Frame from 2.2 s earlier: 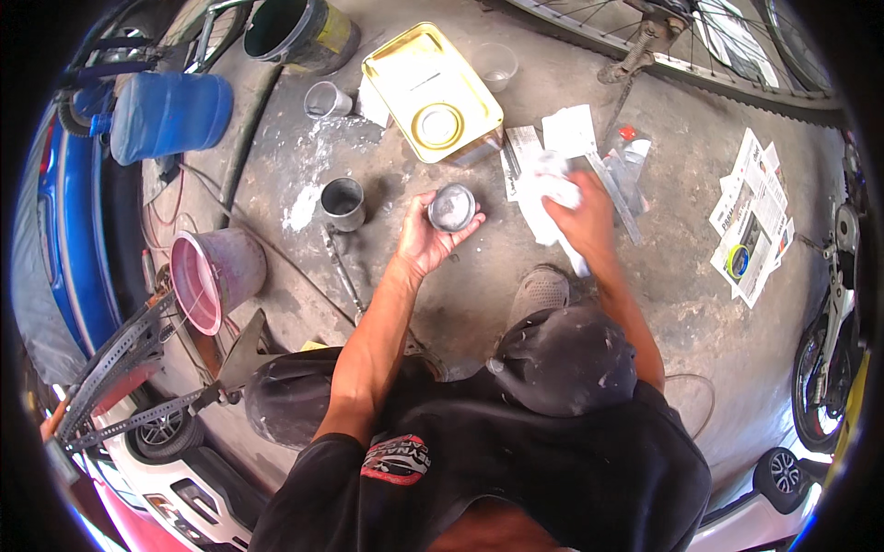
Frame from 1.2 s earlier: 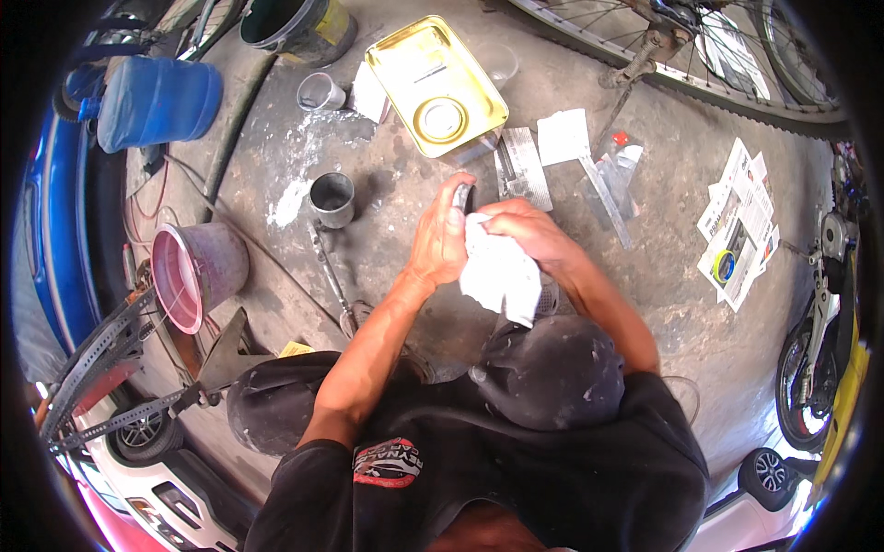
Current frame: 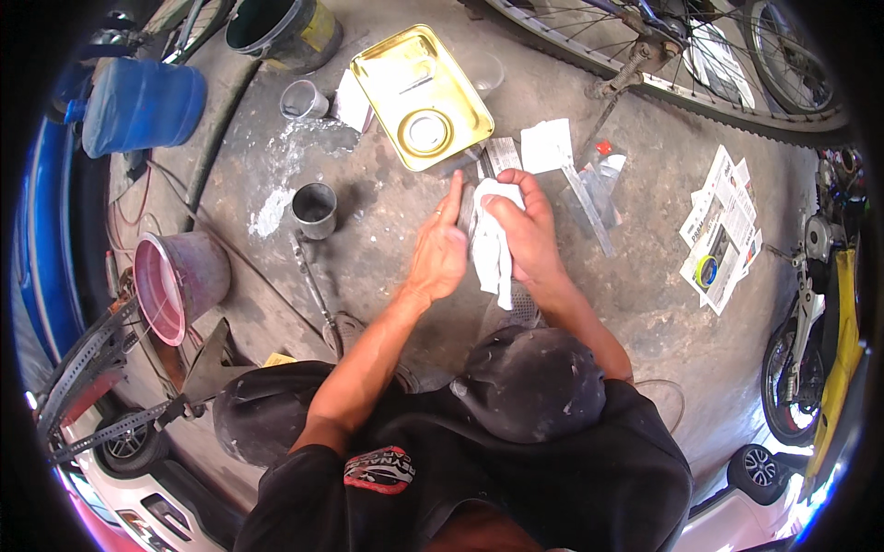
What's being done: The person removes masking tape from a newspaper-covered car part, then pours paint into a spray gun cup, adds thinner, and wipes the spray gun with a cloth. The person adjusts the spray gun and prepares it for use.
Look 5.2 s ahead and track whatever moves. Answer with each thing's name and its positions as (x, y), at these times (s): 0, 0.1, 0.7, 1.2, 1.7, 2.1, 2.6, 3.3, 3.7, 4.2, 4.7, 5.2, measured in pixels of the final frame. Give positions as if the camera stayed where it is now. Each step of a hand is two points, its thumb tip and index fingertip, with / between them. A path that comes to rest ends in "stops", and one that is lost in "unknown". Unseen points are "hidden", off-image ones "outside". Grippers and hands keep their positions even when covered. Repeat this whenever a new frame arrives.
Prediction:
round metal cup lid: (467, 207) (464, 207) (472, 212) (469, 214) (438, 221) (440, 229) (449, 219) (454, 218) (465, 225) (459, 223) (450, 216) (464, 210)
white cloth rag: (493, 237) (487, 239) (481, 243) (498, 241) (467, 227) (447, 255) (474, 268) (472, 258) (478, 276) (475, 285) (527, 251) (497, 212)
left hand: (448, 215)/(464, 181) (427, 188)/(475, 190) (454, 185)/(467, 191) (444, 193)/(471, 177) (402, 180)/(468, 211) (422, 186)/(445, 222) (420, 202)/(450, 196) (438, 197)/(464, 197) (459, 203)/(472, 212) (453, 194)/(462, 212) (428, 186)/(459, 183) (474, 204)/(492, 206)
right hand: (485, 202)/(494, 184) (470, 232)/(477, 207) (467, 250)/(472, 231) (522, 192)/(513, 184) (464, 262)/(446, 240) (458, 253)/(456, 243) (477, 245)/(469, 249) (462, 236)/(460, 220) (477, 272)/(455, 259) (472, 265)/(454, 245) (530, 249)/(516, 220) (470, 230)/(501, 188)

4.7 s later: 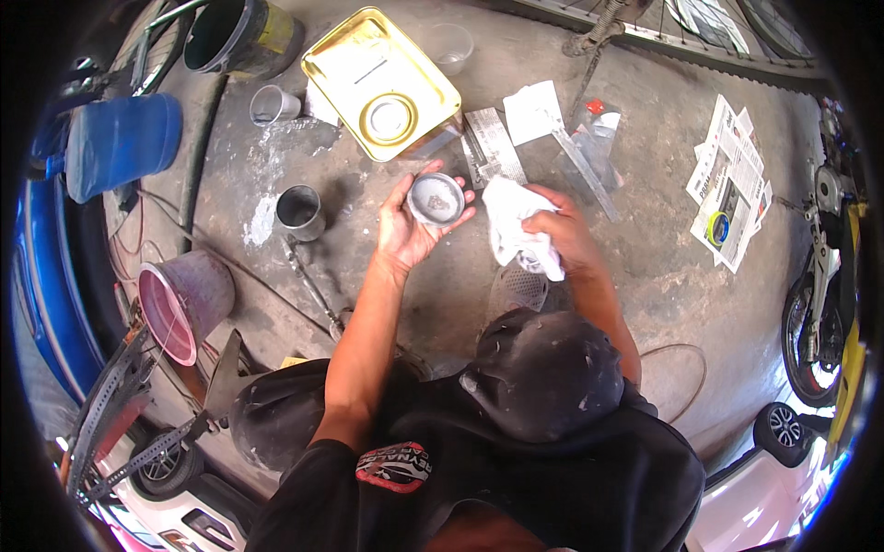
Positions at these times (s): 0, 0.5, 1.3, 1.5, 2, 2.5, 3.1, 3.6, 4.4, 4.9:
round metal cup lid: (437, 200) (450, 192) (474, 178) (471, 183) (479, 200) hidden hidden hidden hidden hidden
white cloth rag: (521, 226) (482, 190) (571, 160) (492, 207) (506, 219) (476, 179) (420, 219) (353, 224) (302, 393) (301, 362)
left hand: (408, 172)/(442, 164) (458, 184)/(479, 183) (441, 184)/(463, 171) (471, 184)/(468, 163) (505, 211)/(480, 167) (444, 166)/(461, 175) (356, 213)/(417, 215) (294, 274)/(352, 235) (285, 431)/(295, 379) (279, 396)/(305, 371)
right hand: (523, 225)/(506, 195) (456, 213)/(483, 163) (562, 147)/(571, 129) (495, 179)/(484, 167) (518, 183)/(493, 180) (480, 231)/(481, 223) (402, 234)/(407, 218) (373, 233)/(358, 221) (310, 390)/(294, 388) (318, 361)/(302, 370)

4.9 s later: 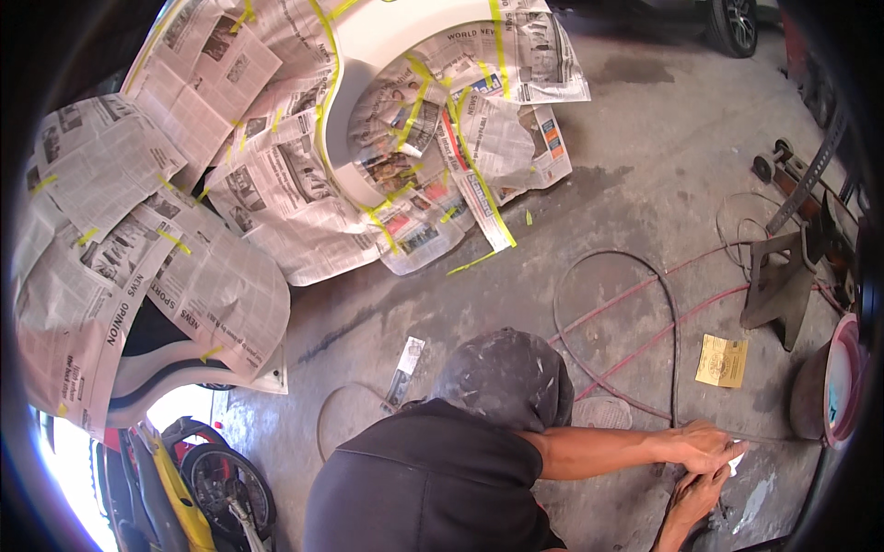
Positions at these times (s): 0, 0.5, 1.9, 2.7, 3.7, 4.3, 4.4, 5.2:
round metal cup lid: hidden hidden (729, 501) hidden outside outside outside outside
white cloth rag: (721, 464) (708, 530) (753, 523) (752, 517) hidden outside outside outside
spray gun with metal cup: outside outside outside outside outside outside outside (706, 546)
left hand: (743, 449)/(719, 455) (759, 451)/(749, 456) (758, 474)/(755, 478) (741, 515)/(728, 513) unknown
right hand: (704, 470)/(722, 452) (736, 533)/(740, 515) (742, 538)/(755, 530) (711, 519)/(729, 514) unknown

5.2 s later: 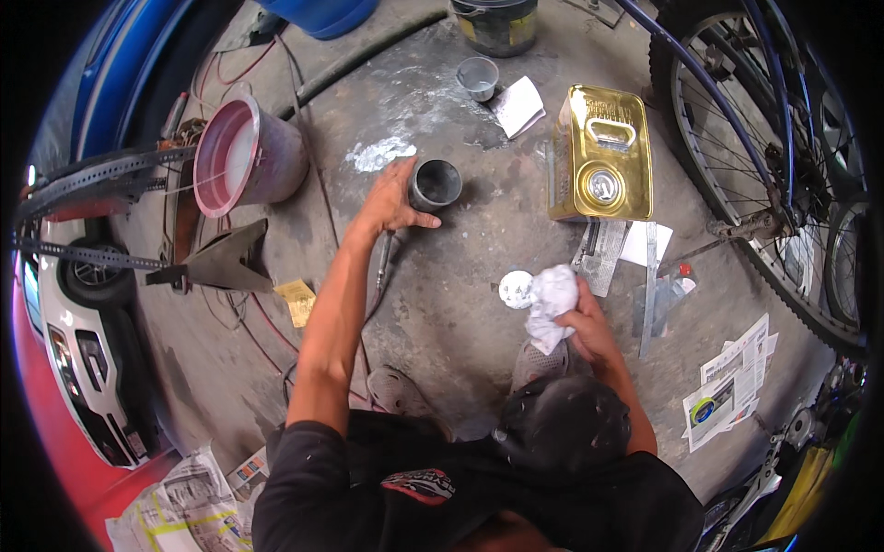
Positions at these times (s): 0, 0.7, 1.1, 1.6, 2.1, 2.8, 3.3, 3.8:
white cloth rag: (551, 304) (414, 264) (425, 252) hidden hidden (304, 287) (433, 258) (402, 326)
spray gun with metal cup: (434, 186) (363, 277) (368, 296) (373, 277) (375, 272) (322, 290) (367, 266) (311, 282)
left hand: (439, 222)/(414, 161) (381, 285)/(378, 221) (371, 298)/(368, 247) (378, 264)/(374, 232) (378, 243)/(372, 215) (358, 320)/(356, 256) (371, 273)/(351, 221) (340, 276)/(279, 234)
right hand: (557, 313)/(559, 273) (465, 304)/(448, 282) (425, 328)/(417, 307) (437, 275)/(403, 254) (422, 292)/(377, 254) (366, 320)/(301, 283) (418, 235)/(423, 230) (400, 313)/(389, 296)

